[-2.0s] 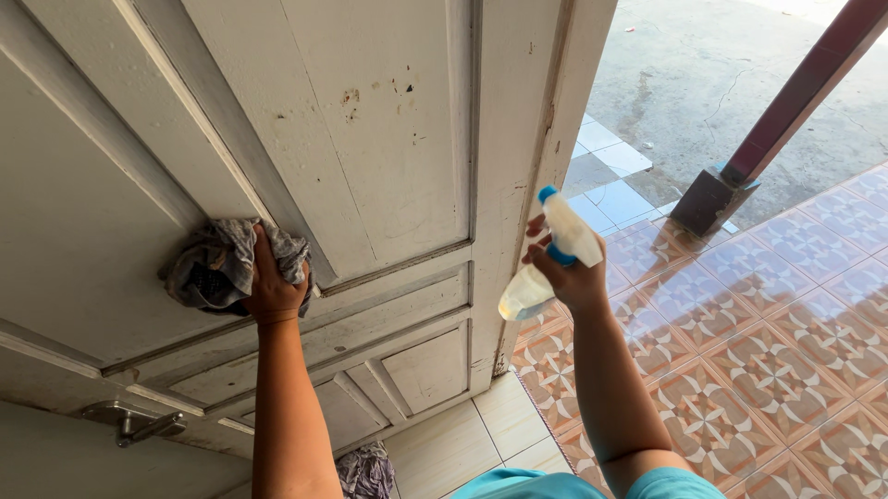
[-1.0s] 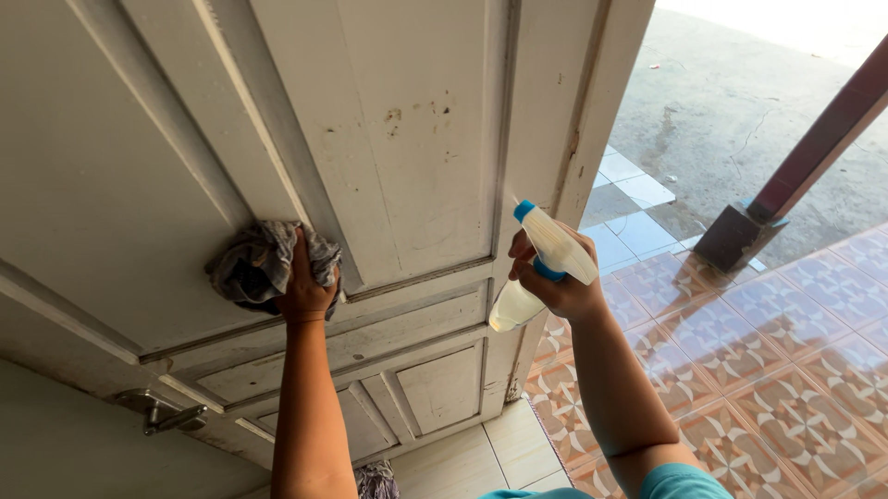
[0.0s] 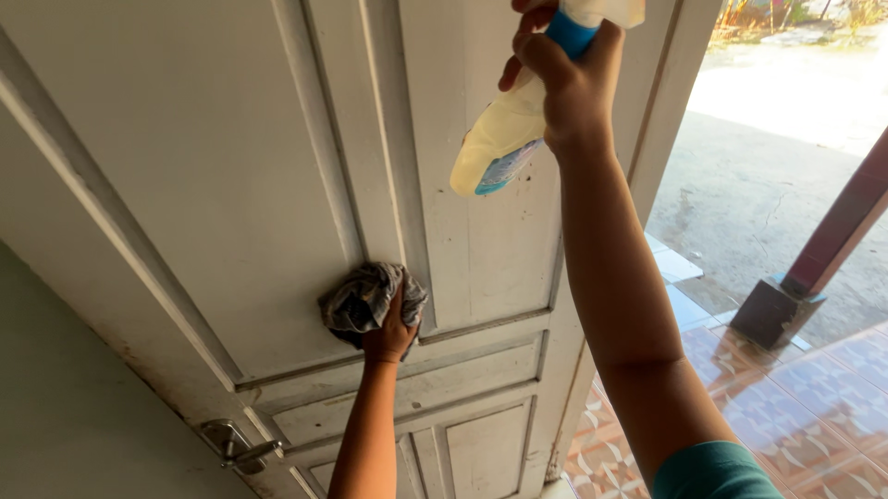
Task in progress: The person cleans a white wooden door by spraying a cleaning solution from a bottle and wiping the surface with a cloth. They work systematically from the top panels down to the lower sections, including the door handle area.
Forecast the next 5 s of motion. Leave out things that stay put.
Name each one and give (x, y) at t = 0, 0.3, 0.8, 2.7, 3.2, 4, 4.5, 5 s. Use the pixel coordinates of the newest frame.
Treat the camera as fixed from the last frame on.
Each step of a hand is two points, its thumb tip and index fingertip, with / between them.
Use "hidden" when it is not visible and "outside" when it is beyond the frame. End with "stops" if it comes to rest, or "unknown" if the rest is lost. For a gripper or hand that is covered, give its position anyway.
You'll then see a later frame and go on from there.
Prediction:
spray bottle with blue nozzle: (534, 90) (486, 67) (444, 63) hidden hidden (141, 172) (163, 221) (221, 277)
dark gray cleaning cloth: (370, 305) (376, 300) (375, 301) (276, 266) (278, 268) (278, 266) (287, 274) (282, 263)
left hand: (417, 307)/(399, 277) (421, 310)/(404, 278) (417, 309)/(404, 277) (319, 265)/(299, 233) (317, 263)/(298, 234) (314, 258)/(298, 230) (324, 259)/(298, 230) (323, 257)/(303, 232)
right hand: (528, 46)/(532, 19) outside outside unknown

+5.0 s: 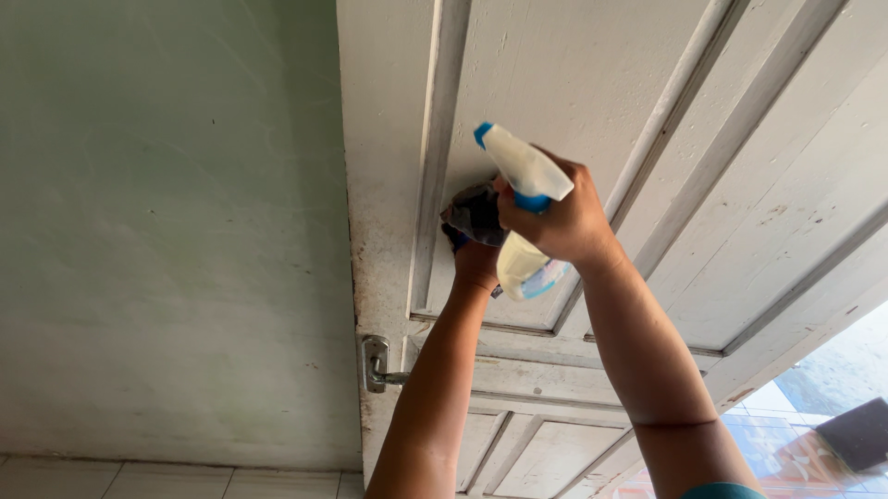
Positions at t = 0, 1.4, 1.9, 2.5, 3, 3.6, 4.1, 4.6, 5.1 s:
spray bottle with blue nozzle: (529, 222) (595, 236) (766, 261) (820, 325) (728, 368) (590, 387) (535, 397) (527, 398) (538, 383)
dark gray cleaning cloth: (475, 222) (476, 229) (484, 246) (490, 248) (493, 247) (402, 256) (373, 284) (380, 296) (400, 223)
left hand: (519, 232)/(507, 200) (514, 240)/(509, 209) (516, 261)/(516, 234) (521, 275)/(524, 243) (522, 280)/(521, 245) (448, 281)/(437, 241) (414, 301)/(401, 264) (422, 316)/(410, 273) (443, 244)/(441, 203)
right hand: (502, 202)/(500, 179) (572, 226)/(577, 203) (767, 239)/(791, 219) (832, 295)/(867, 289) (719, 342)/(749, 335) (578, 375)/(588, 349) (520, 386)/(523, 356) (515, 388)/(520, 356) (526, 372)/(531, 348)

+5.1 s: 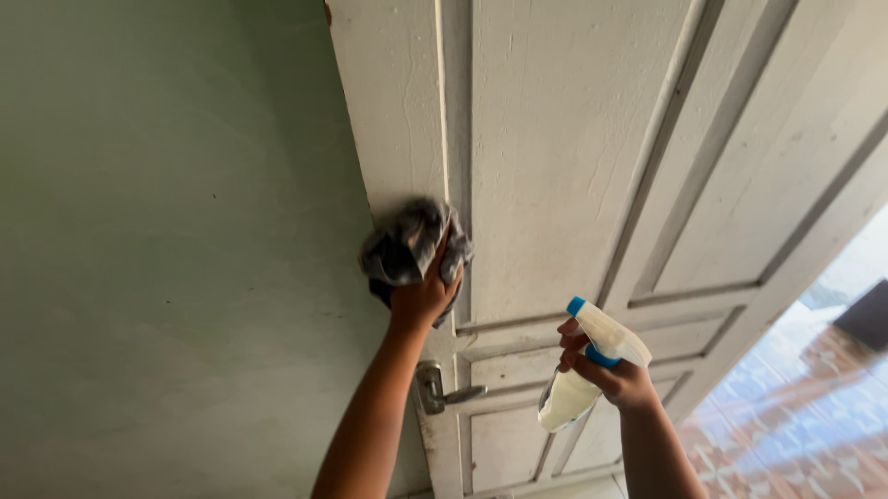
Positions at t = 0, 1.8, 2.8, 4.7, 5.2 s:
spray bottle with blue nozzle: (588, 367) (593, 358) (581, 408) (593, 381) (593, 376)
dark gray cleaning cloth: (415, 252) hidden (397, 307) hidden hidden
left hand: (461, 261)/(449, 223) outside (425, 335)/(430, 297) unknown
right hand: (575, 360)/(572, 335) (561, 349)/(551, 329) (579, 414)/(558, 391) (549, 370)/(548, 349) (549, 371)/(550, 352)

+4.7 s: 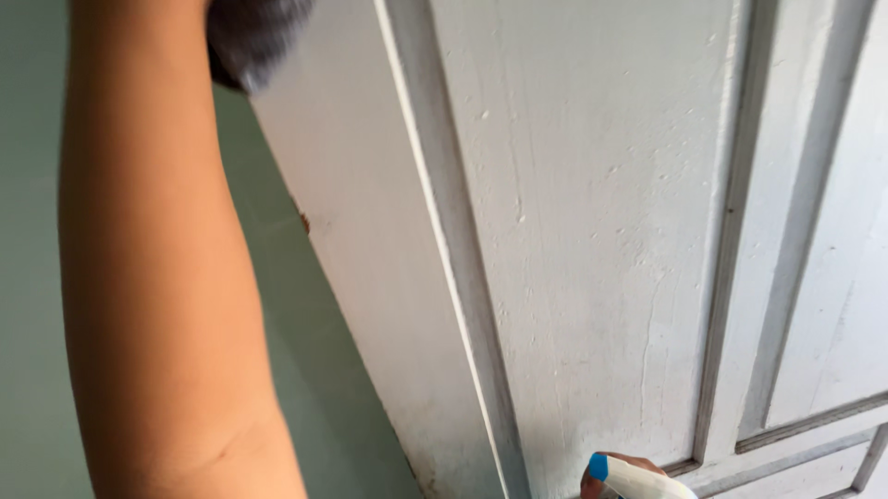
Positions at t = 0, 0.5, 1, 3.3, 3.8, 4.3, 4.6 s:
spray bottle with blue nozzle: (638, 484) (637, 477) outside (659, 391) (660, 389) (665, 382) (677, 392)
dark gray cleaning cloth: hidden hidden (257, 107) hidden hidden hidden (588, 232)
right hand: (586, 469)/(583, 441) (586, 469)/(586, 445) outside/(591, 493) (649, 387)/(641, 358) (651, 378)/(642, 353) (650, 366)/(649, 344) (659, 374)/(661, 350)

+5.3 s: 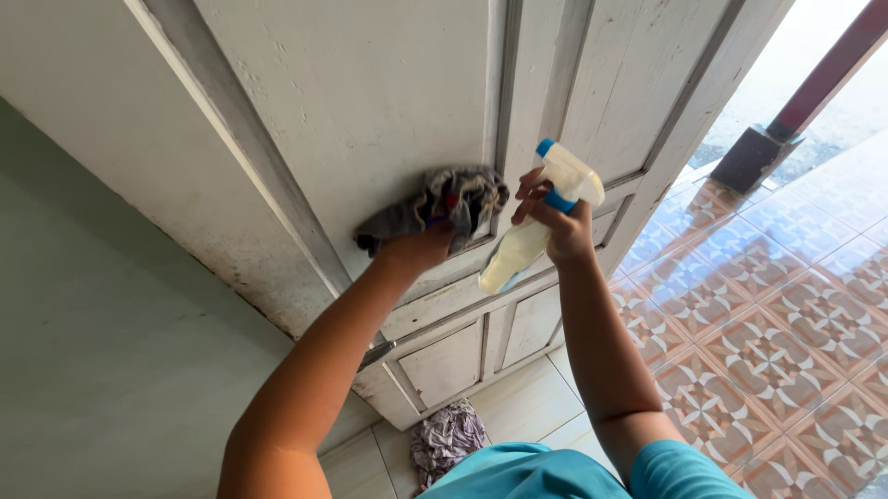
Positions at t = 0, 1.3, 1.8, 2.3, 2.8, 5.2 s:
spray bottle with blue nozzle: (538, 222) (542, 248) (544, 263) (541, 267) (547, 271) (474, 308)
dark gray cleaning cloth: (437, 207) hidden hidden (401, 29) (439, 212) outside
right hand: (529, 208)/(529, 182) (533, 239)/(537, 209) (536, 255)/(542, 226) (535, 262)/(539, 233) (542, 267)/(542, 238) (465, 303)/(459, 271)

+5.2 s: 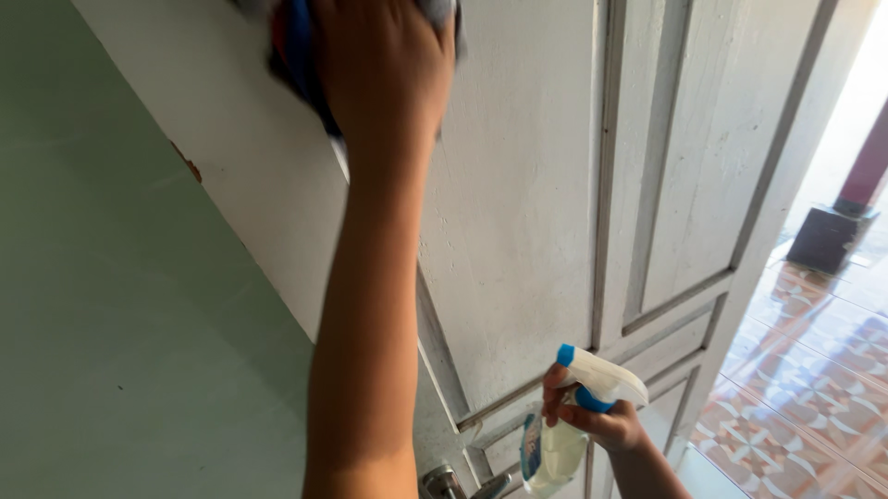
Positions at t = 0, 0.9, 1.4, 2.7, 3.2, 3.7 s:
spray bottle with blue nozzle: (573, 419) (585, 433) (606, 424) (681, 391) (694, 389) (689, 397)
dark gray cleaning cloth: (312, 49) (490, 278) (496, 340) hidden hidden (527, 295)
left hand: outside (535, 301)/(502, 262) (524, 351)/(513, 327) unknown
right hand: (564, 414)/(553, 381) (586, 429)/(584, 396) (601, 420)/(600, 390) (674, 392)/(662, 365) (686, 389)/(675, 363) (682, 398)/(671, 371)

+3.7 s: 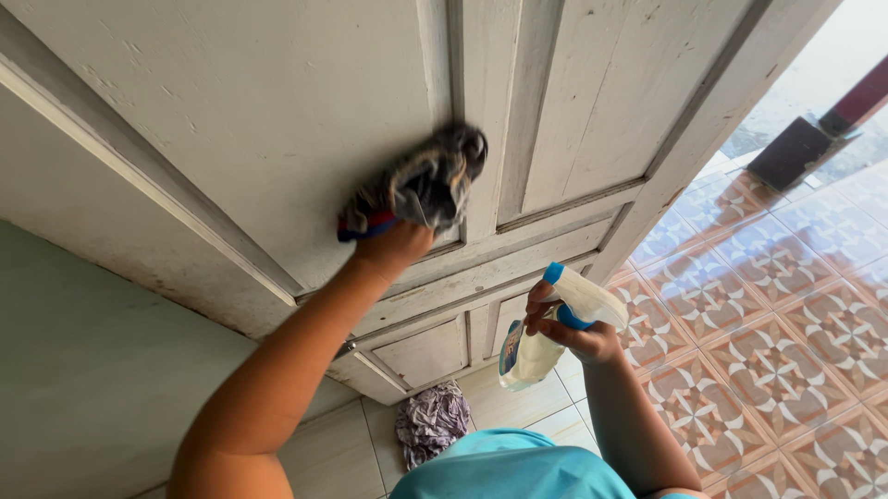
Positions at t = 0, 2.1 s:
spray bottle with blue nozzle: (551, 328) (592, 307)
right hand: (544, 328)/(542, 299) (582, 309)/(573, 280)

